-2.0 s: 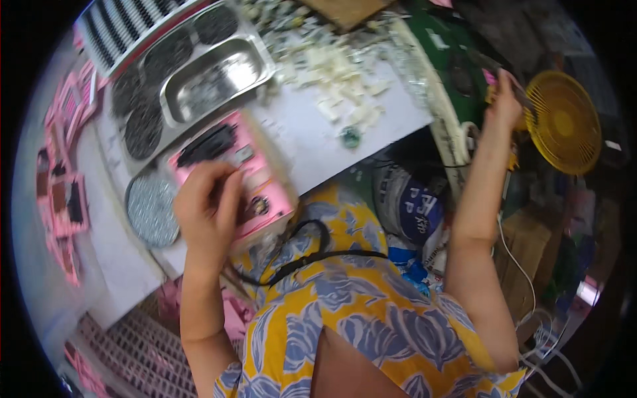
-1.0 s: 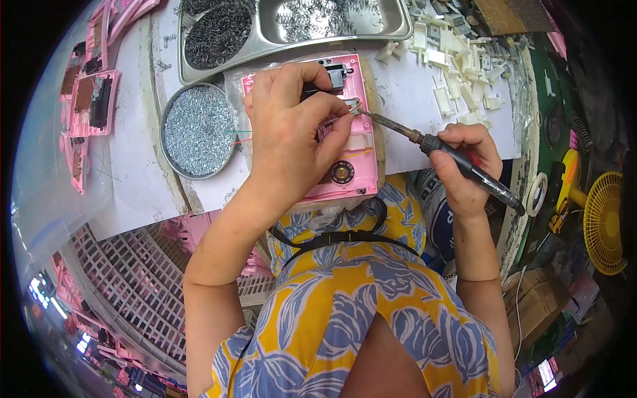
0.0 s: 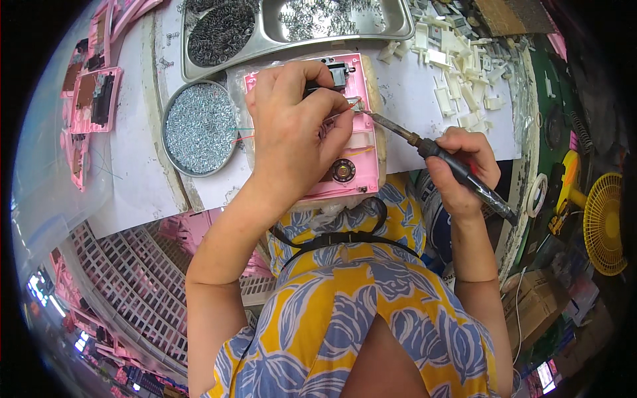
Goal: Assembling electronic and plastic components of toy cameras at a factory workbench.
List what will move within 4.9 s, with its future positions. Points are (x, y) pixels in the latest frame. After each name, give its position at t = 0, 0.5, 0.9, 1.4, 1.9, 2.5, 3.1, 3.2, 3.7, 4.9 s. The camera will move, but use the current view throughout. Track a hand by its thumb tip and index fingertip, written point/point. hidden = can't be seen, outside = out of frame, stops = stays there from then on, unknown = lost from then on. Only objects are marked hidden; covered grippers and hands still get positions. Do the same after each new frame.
black soldering iron: (442, 156) (449, 162) (458, 154) (443, 146) (437, 152) (467, 148) (385, 86) (372, 82) (388, 84) (410, 146)
left hand: (341, 115)/(337, 106) (342, 116)/(336, 107) (342, 114)/(338, 105) (346, 117)/(342, 107) (346, 116)/(343, 106) (268, 151)/(252, 128) (318, 110)/(315, 104) (316, 109)/(312, 104) (323, 111)/(317, 105) (301, 106)/(295, 104)
right hand: (422, 161)/(440, 139) (430, 166)/(450, 143) (441, 160)/(463, 136) (423, 152)/(440, 129) (418, 156)/(437, 133) (455, 151)/(475, 133) (351, 106)/(361, 50) (331, 103)/(336, 43) (353, 101)/(365, 44) (389, 156)/(393, 128)

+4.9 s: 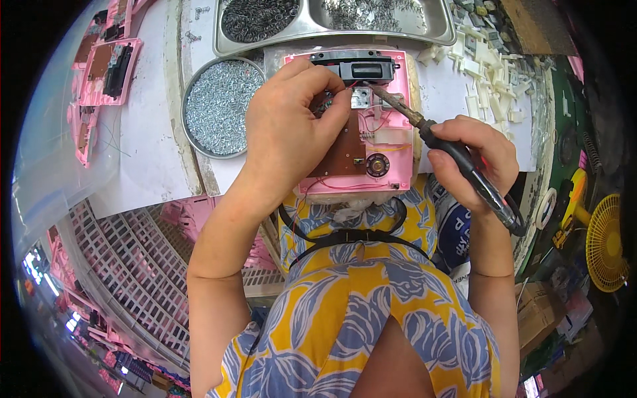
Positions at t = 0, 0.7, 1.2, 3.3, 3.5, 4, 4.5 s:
black soldering iron: (450, 148) (449, 148) (446, 143) (514, 165) (474, 147) (424, 121) (483, 206)
left hand: (340, 95)/(334, 92) (344, 95)/(333, 96) (343, 91)/(332, 91) (386, 150)/(393, 139) (373, 145)/(373, 137) (376, 143)/(374, 135) (369, 156)/(375, 145)
right hand: (427, 155)/(436, 128) (430, 153)/(431, 130) (427, 149)/(426, 125) (499, 171)/(516, 144) (436, 161)/(463, 111) (399, 135)/(411, 87) (469, 212)/(471, 192)

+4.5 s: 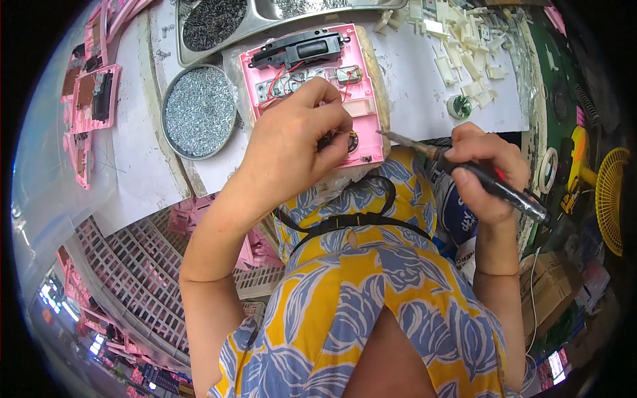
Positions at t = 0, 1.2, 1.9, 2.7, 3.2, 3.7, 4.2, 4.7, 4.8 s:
black soldering iron: (466, 167) (466, 166) (446, 168) (590, 189) hidden hidden hidden hidden hidden
left hand: (337, 135)/(342, 122) (333, 141)/(342, 130) (333, 147)/(347, 132) (325, 148)/(336, 132) (327, 143)/(337, 122) (333, 110)/(319, 76) (319, 88)/(350, 66) (320, 100)/(321, 66) (316, 96)/(313, 69)
right hand: (451, 176)/(450, 153) (458, 173)/(458, 148) (429, 178)/(425, 157) (594, 179)/(596, 174) (598, 132)/(594, 125) (358, 156)/(361, 122) (402, 122)/(404, 100) (390, 87)/(390, 74) (381, 86)/(381, 74)

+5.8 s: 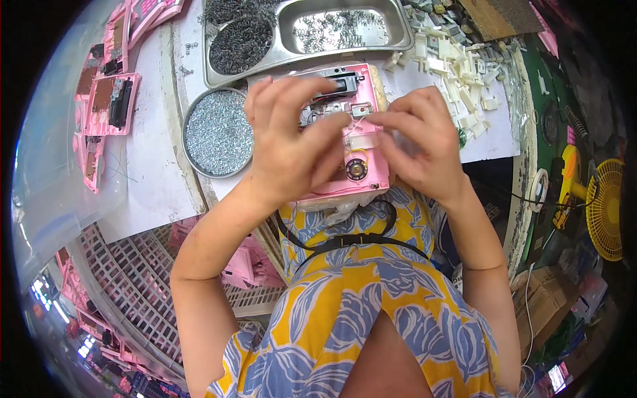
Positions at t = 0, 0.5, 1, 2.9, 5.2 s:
left hand: (338, 138)/(336, 121) (324, 134)/(338, 127) (320, 139)/(324, 120) (330, 189)/(347, 89) (229, 112)/(219, 123)
right hand: (382, 133)/(378, 121) (368, 110)/(383, 105) (381, 108)/(389, 102) unknown

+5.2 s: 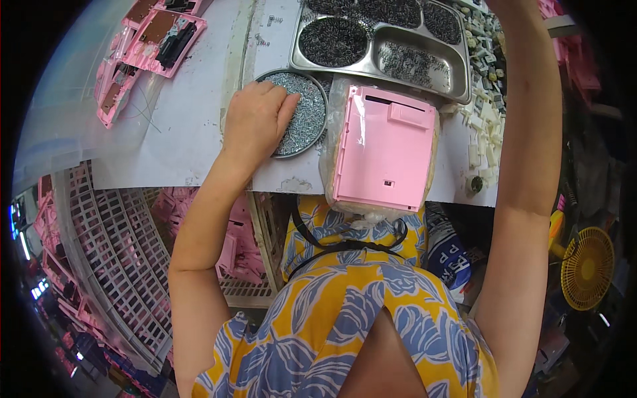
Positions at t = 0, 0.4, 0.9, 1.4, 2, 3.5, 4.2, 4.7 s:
gray electric screwdriver: hidden (536, 100) (535, 219) (538, 225) (516, 241) (535, 155) (538, 214) (543, 110)
left hand: (294, 97)/(279, 103) (333, 136)/(328, 133) (385, 194)/(388, 189) (392, 189)/(394, 184) (408, 178)/(386, 179) (281, 93)/(273, 95) (409, 187)/(410, 180) (392, 151)/(378, 152)

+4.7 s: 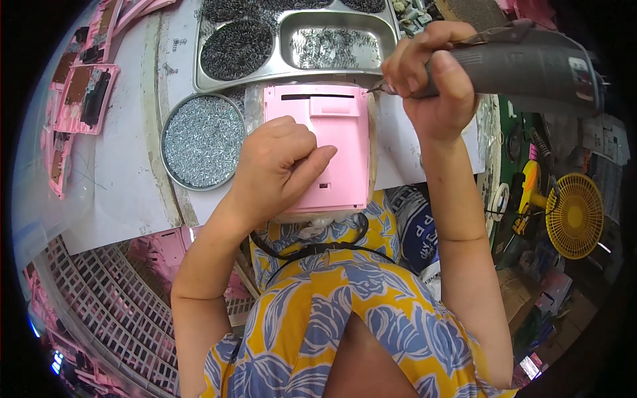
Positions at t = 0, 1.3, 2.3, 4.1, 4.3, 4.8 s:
gray electric screwdriver: (498, 70) (326, 1) (226, 163) (292, 262) (328, 280) (580, 270)
left hand: (324, 153)/(307, 158) (218, 130)/(211, 131) (268, 173)/(256, 161) (267, 198)/(274, 178) (269, 193)/(282, 178) (348, 124)/(359, 93)
right hand: (438, 63)/(423, 41) (254, 48)/(259, 40) (241, 238)/(221, 115) (278, 290)/(261, 216) (255, 287)/(262, 242) unknown

